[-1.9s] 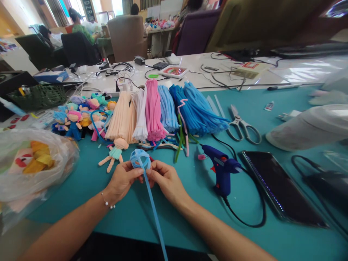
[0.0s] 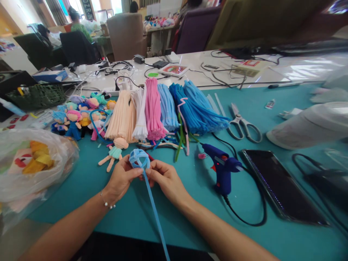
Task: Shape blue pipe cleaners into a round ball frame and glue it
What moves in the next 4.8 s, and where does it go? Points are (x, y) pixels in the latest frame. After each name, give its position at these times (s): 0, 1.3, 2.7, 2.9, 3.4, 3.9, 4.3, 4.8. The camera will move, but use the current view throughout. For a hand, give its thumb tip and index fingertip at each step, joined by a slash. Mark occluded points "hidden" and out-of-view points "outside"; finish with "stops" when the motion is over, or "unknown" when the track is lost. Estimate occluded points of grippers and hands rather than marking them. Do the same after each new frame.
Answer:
light blue pipe cleaner ball frame: (140, 160) (136, 159) (138, 160) (137, 161) (137, 160) (135, 159) (136, 161) (118, 200)
left hand: (146, 169)/(141, 161) (142, 166)/(137, 158) (143, 169)/(139, 161) (144, 167)/(139, 161) (143, 168)/(138, 161) (142, 167)/(136, 158) (142, 167)/(135, 158) (132, 202)/(118, 194)
right hand: (142, 167)/(147, 175) (137, 176)/(145, 176) (138, 173)/(145, 175) (139, 173)/(144, 175) (144, 171)/(149, 176) (143, 170)/(140, 175) (145, 170)/(142, 177) (139, 209)/(136, 221)

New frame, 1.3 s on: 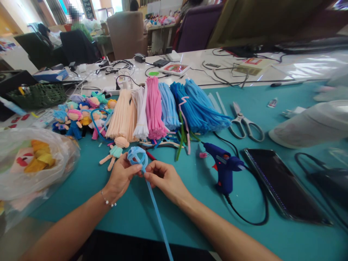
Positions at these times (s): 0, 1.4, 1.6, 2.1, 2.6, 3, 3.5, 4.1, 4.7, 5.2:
light blue pipe cleaner ball frame: (138, 158) (139, 160) (139, 160) (138, 160) (137, 158) (137, 160) (120, 199) hidden (114, 259) (133, 221)
left hand: (144, 165)/(138, 157) (145, 168)/(140, 161) (145, 166)/(140, 160) (145, 167)/(139, 160) (144, 166)/(137, 157) (143, 166)/(136, 157) (133, 201)/(120, 193) outside outside/(111, 238) (128, 253)/(126, 230)
right hand: (138, 175)/(146, 175) (139, 172)/(146, 175) (140, 172)/(146, 174) (145, 170)/(150, 176) (144, 169)/(141, 174) (146, 169)/(143, 176) (141, 208)/(138, 220) unknown

